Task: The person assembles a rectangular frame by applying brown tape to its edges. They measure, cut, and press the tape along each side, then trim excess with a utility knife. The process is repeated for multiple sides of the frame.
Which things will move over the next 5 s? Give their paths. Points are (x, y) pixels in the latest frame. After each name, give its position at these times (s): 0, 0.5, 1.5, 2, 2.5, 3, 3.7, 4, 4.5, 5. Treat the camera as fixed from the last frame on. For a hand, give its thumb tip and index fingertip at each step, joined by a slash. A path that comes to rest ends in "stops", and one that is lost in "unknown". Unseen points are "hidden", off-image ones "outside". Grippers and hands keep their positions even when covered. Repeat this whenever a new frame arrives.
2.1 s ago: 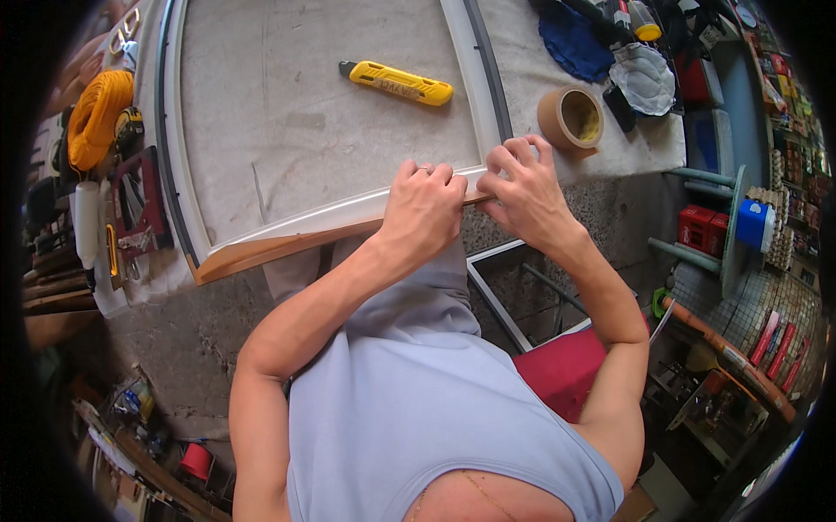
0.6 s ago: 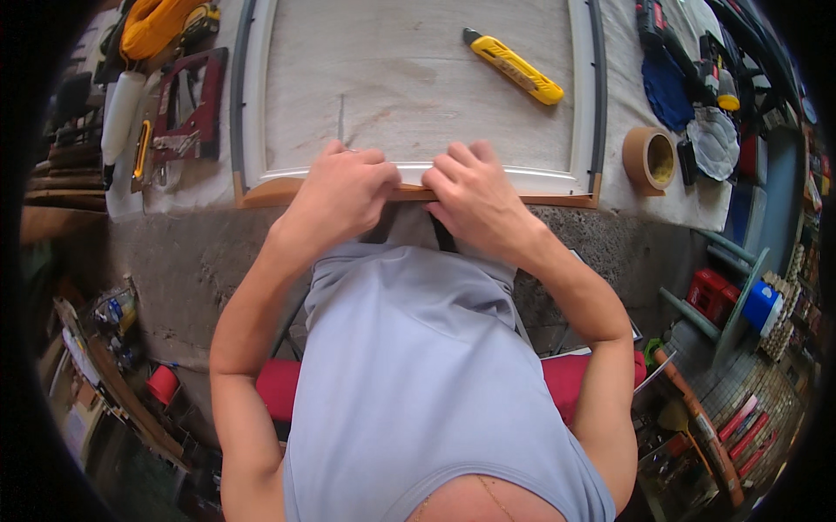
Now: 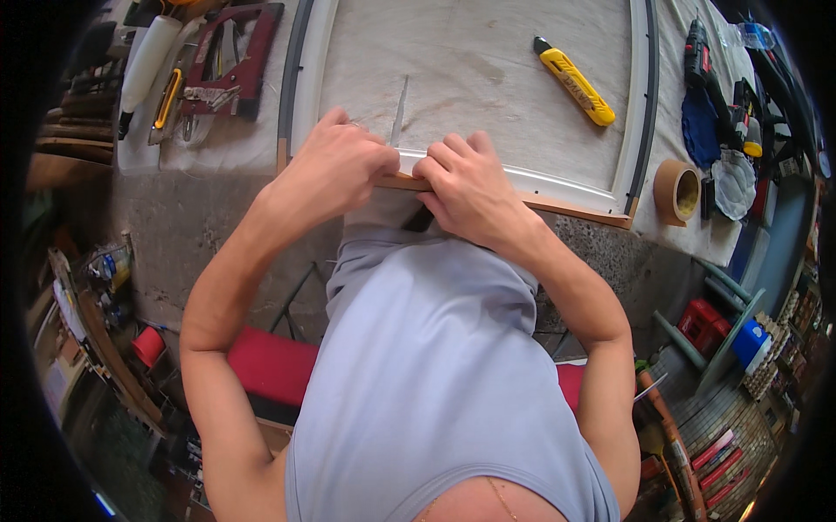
strip of brown tape: (451, 189) (459, 190) (460, 191) (464, 191) (471, 184) (497, 188) (519, 187) (525, 184) (525, 185) (512, 186)
left hand: (373, 171)/(379, 173) (325, 159)/(328, 162) (286, 183)/(297, 169) (430, 252)/(449, 210) (470, 212)/(492, 184) (484, 193)/(503, 180) (580, 199)/(598, 181) (598, 203)/(616, 187) (603, 201)/(624, 185) (539, 189)/(561, 163)
right hand: (427, 196)/(428, 180) (408, 186)/(402, 170) (369, 178)/(363, 165) (483, 222)/(489, 203) (497, 209)/(511, 191) (585, 227)/(630, 212) (581, 224)/(619, 206) (581, 224)/(616, 205) (583, 219)/(613, 205) (589, 213)/(618, 203)

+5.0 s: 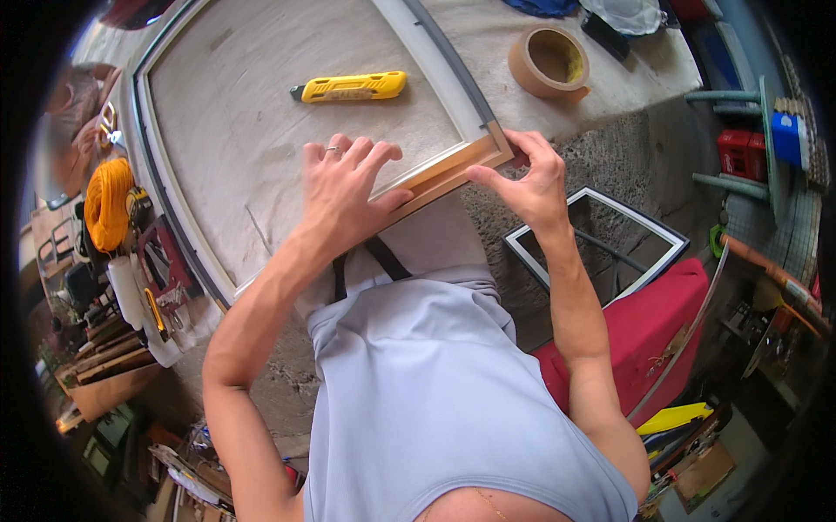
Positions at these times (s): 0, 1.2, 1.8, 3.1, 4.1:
strip of brown tape: (379, 213) (349, 240) (341, 243) (356, 234) (372, 227)
left hand: (403, 194)/(395, 160) (243, 301)/(233, 260) (234, 297)/(231, 277) (397, 260)/(366, 218) (475, 159)/(443, 112)
right hand: (468, 173)/(501, 134) (503, 159)/(522, 127) (494, 163)/(511, 128) (408, 222)/(408, 192) (511, 143)/(513, 135)

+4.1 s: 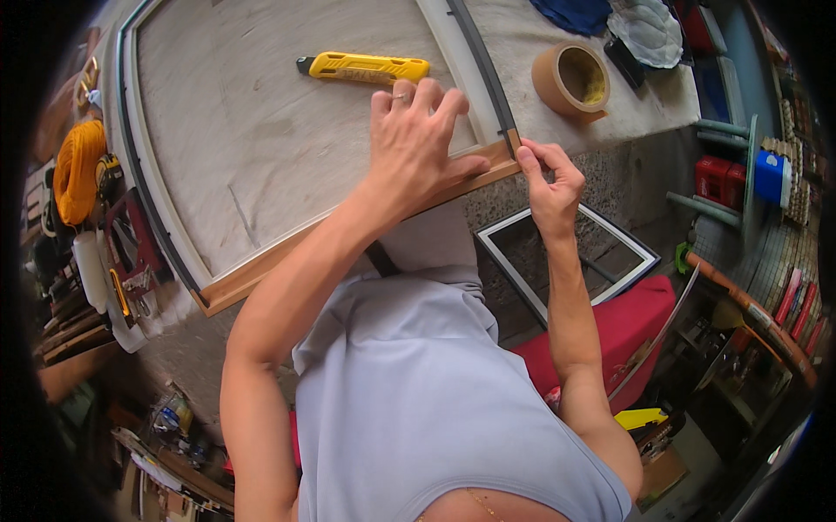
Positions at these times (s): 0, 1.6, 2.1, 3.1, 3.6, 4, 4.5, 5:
strip of brown tape: (366, 219) (377, 221) (358, 218) (343, 224) (342, 226) (341, 230) stops
left hand: (483, 162)/(460, 109) (491, 156)/(539, 68) (327, 234)/(336, 142) (208, 295)/(193, 193) (210, 292)/(170, 237) (208, 289)/(183, 268) (205, 287)/(183, 271) (202, 288)/(185, 279)
right hand: (520, 151)/(523, 142) (518, 155)/(520, 149) (527, 148)/(530, 143) (543, 141)/(544, 137) (544, 142)/(545, 138) (510, 145)/(515, 127) (508, 145)/(512, 133) (504, 138)/(507, 128)

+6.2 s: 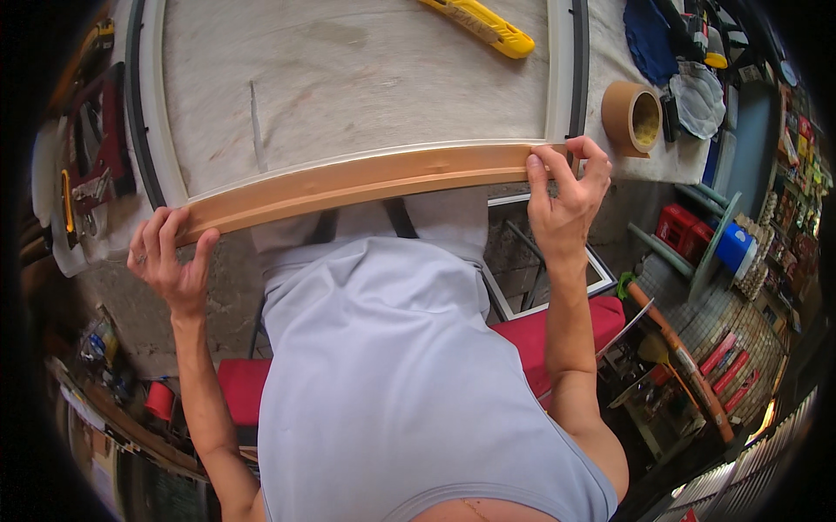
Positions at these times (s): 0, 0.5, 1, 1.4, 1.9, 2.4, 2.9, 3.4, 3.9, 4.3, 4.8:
large yellow utility knife: (477, 21) (477, 21) (477, 21) (477, 21) (477, 21) (477, 21) (477, 21) (539, 23) (587, 197) (583, 203) (629, 209)
left hand: (211, 230)/(180, 210) (217, 225)/(186, 208) (230, 223)/(194, 207) (229, 220)/(197, 206) (206, 217)/(175, 203) (180, 202)/(158, 176) (174, 195)/(154, 161) (456, 180)/(454, 148) (536, 178)/(536, 149) (524, 186)/(537, 147) (517, 178)/(539, 144)
right hand: (532, 161)/(537, 150) (417, 171)/(427, 161) (285, 210)/(300, 178) (215, 255)/(233, 217) (203, 243)/(203, 216) (477, 138)/(497, 115) (572, 78)/(589, 62) (546, 6)/outside (586, 216)/(605, 184) (581, 227)/(595, 192) (626, 226)/(645, 191)

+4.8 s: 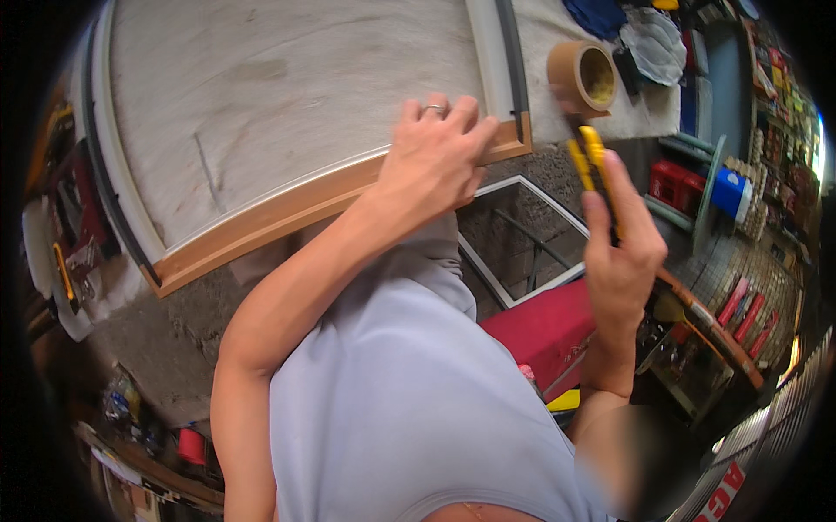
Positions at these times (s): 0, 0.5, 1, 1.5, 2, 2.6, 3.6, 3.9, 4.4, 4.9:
large yellow utility knife: (592, 176) (504, 155) (214, 320) (198, 339) (193, 341) (247, 266) (590, 47) (580, 45) (344, 1) (364, 3)
left hand: (476, 167)/(490, 128) (343, 183)/(324, 150) (168, 249)/(140, 226) (173, 250)/(142, 227) (171, 253)/(143, 228) (183, 260)/(175, 252) (434, 183)/(433, 141) (468, 160)/(483, 129) (249, 202)/(217, 184) (152, 258)/(152, 264)
right hand: (595, 195)/(608, 153) (546, 176)/(513, 124) (207, 337)/(217, 302) (183, 362)/(196, 321) (169, 349)/(186, 323) (246, 303)/(236, 233) (560, 64)/(579, 30) (546, 66)/(565, 26) (393, 16)/outside (531, 133)/(533, 123)

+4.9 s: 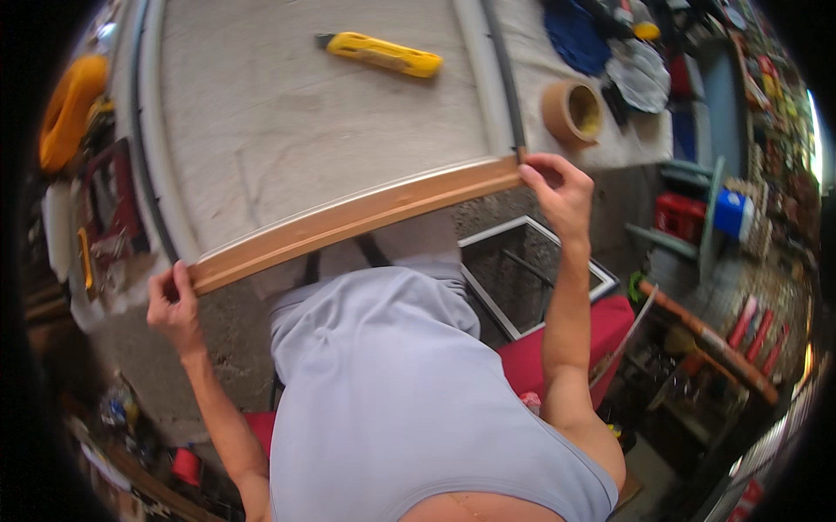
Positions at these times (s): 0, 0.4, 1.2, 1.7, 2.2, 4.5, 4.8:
strip of brown tape: (359, 217) (357, 221) (342, 226) (342, 226) (342, 226) hidden hidden
left hand: (177, 265)/(176, 271) (184, 282)/(175, 274) (219, 284)/(195, 281) (221, 296)/(202, 285) (195, 140)/(176, 107) (70, 360)/(89, 325) (164, 253)/(202, 196)
right hand: (524, 167)/(526, 159) (522, 161)/(527, 159) (516, 202)/(521, 185) (524, 191)/(514, 177) (481, 170)/(492, 132) unknown

